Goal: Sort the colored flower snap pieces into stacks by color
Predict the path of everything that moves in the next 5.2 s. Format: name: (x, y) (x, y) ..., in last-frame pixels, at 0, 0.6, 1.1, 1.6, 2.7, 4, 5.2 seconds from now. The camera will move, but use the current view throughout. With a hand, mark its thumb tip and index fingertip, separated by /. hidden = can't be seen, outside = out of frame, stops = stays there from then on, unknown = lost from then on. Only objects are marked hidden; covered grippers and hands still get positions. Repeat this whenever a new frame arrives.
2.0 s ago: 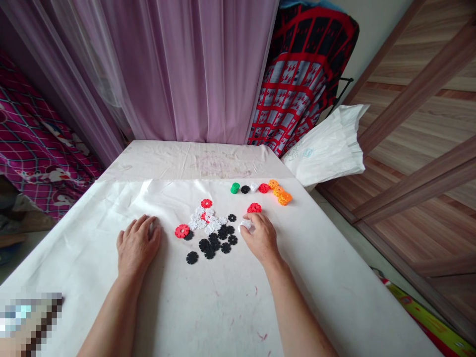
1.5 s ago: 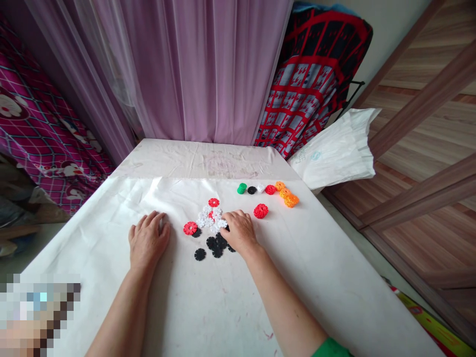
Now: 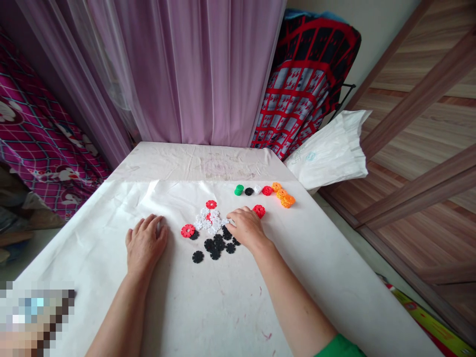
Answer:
stack of white flower pieces: hidden hidden (248, 228) (248, 228) (269, 224) (259, 197) (259, 196)
white flower piece: (231, 222) (234, 217) (255, 223) hidden hidden hidden hidden
right hand: (228, 223)/(227, 222) (231, 218)/(229, 219) (255, 218)/(257, 220) (256, 217)/(257, 222) (267, 226)/(275, 210) (266, 205)/(263, 198) (256, 225)/(248, 221)

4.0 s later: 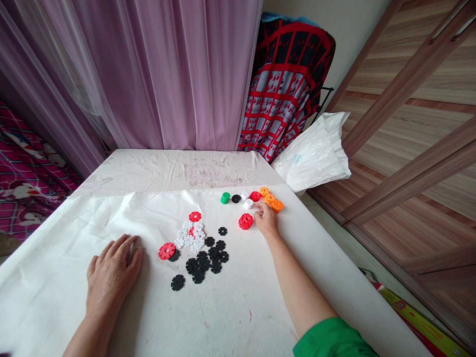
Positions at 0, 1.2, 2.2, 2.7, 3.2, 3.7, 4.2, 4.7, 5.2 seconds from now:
white flower piece: hidden hidden (216, 244) (190, 236) stops
pile of mixed flower pieces: (196, 250) (196, 250) (196, 250) (196, 250) (193, 249) (176, 232) (180, 238) stops
black flower piece: hidden hidden hidden hidden hidden hidden (203, 241) (206, 238) (240, 194)
right hand: (255, 212)/(252, 205) (244, 236)/(236, 232) (218, 244)/(215, 239) (225, 239)/(220, 230) (192, 276)/(208, 241) (171, 237)/(180, 220) (205, 247)/(203, 237) (207, 241)/(207, 234) (239, 197)/(239, 194)

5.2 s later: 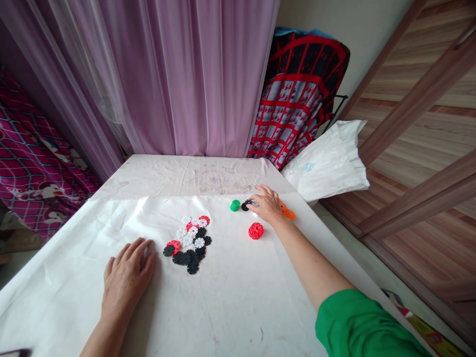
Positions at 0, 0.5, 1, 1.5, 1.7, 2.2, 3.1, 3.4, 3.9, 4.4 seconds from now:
white flower piece: (199, 243) (199, 243) (199, 243) (199, 243) (199, 243) (199, 243) (211, 251) (223, 243) hidden hidden
stack of black flower pieces: (245, 207) (245, 207) (246, 208) (240, 217) (238, 220) stops
left hand: (149, 251)/(150, 243) (149, 254)/(148, 243) (149, 251)/(149, 243) (150, 250)/(150, 242) (150, 251)/(151, 242) (150, 252)/(152, 242) (166, 256)/(167, 243) (163, 255)/(167, 244) (173, 259)/(174, 248) (173, 261)/(173, 251)
right hand: (249, 205)/(248, 202) (249, 212)/(244, 201) (249, 214)/(244, 209) (246, 222)/(241, 218) (244, 225)/(241, 222) (236, 221)/(232, 219) (210, 255)/(208, 245) (221, 242)/(218, 240) (204, 246)/(198, 244) (204, 236)/(201, 230)

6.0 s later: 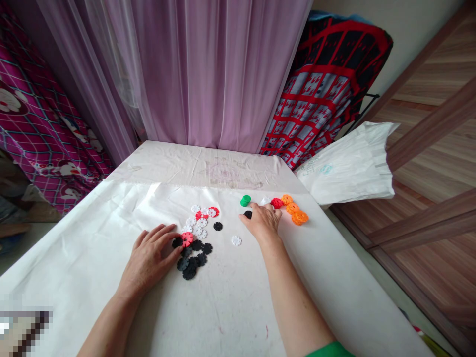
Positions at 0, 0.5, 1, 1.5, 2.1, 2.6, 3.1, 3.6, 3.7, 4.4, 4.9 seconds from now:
black flower piece: (218, 226) (218, 226) (218, 226) (218, 227) (250, 213) hidden hidden hidden hidden hidden hidden
black flower piece: (207, 248) (207, 248) (207, 248) (207, 248) (207, 248) (207, 248) (207, 248) (243, 218) (258, 213) (248, 209) hidden
black flower piece: (177, 242) (177, 242) (177, 242) (177, 242) (177, 242) (177, 242) (167, 239) stops
left hand: (181, 246)/(180, 237) (181, 247)/(180, 237) (181, 246)/(180, 238) (181, 247)/(180, 237) (181, 246)/(180, 237) (180, 246)/(180, 237) (172, 241)/(174, 233) (173, 241)/(171, 234) (173, 240)/(171, 234) (174, 241)/(173, 234) (172, 242)/(169, 238)
right hand: (242, 214)/(249, 211) (247, 218)/(247, 216) (238, 214)/(235, 216) (216, 230)/(217, 224) (251, 215)/(253, 212) (254, 212)/(251, 211) (212, 254)/(205, 245) (243, 223)/(243, 220) (256, 215)/(257, 212) (247, 212)/(242, 208) (201, 240)/(190, 235)

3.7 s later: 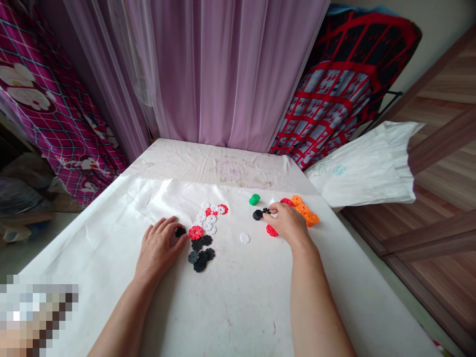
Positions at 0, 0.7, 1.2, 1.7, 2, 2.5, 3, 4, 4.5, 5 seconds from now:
black flower piece: (266, 211) (257, 208) hidden hidden hidden hidden hidden hidden hidden hidden
black flower piece: (180, 231) (181, 231) (182, 233) (188, 235) (219, 214) (259, 208) hidden hidden hidden hidden
left hand: (184, 234)/(181, 228) (184, 234)/(184, 228) (182, 235)/(180, 231) (184, 231)/(182, 235) (182, 227)/(184, 218) (184, 227)/(185, 221) (183, 226)/(184, 221) (184, 236)/(196, 226) (183, 230)/(190, 226) (183, 232)/(190, 227)
right hand: (265, 214)/(266, 211) (256, 210)/(250, 206) (210, 234)/(200, 229) (193, 237)/(188, 236) (224, 213)/(221, 214) (264, 206)/(259, 207) (268, 208)/(262, 204) (225, 234)/(211, 239) (222, 243)/(216, 237) (221, 240)/(219, 234)

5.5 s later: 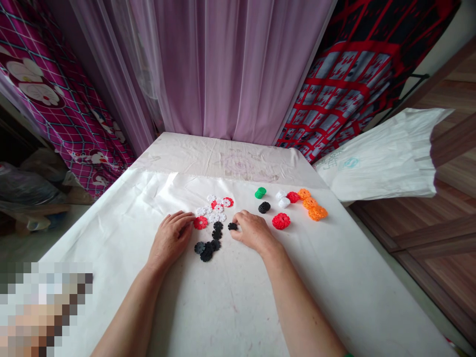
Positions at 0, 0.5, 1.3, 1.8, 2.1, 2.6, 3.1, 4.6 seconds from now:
black flower piece: (233, 226) (269, 202) hidden hidden hidden hidden hidden hidden
black flower piece: (216, 234) (216, 234) (216, 234) (224, 232) (219, 234) (226, 235) (227, 235) (266, 204)
right hand: (234, 230)/(232, 225) (270, 205)/(270, 202) (221, 230)/(209, 226) (234, 230)/(224, 224) (226, 235)/(217, 227) (233, 230)/(231, 227) (228, 242)/(225, 234) (273, 203)/(268, 203)

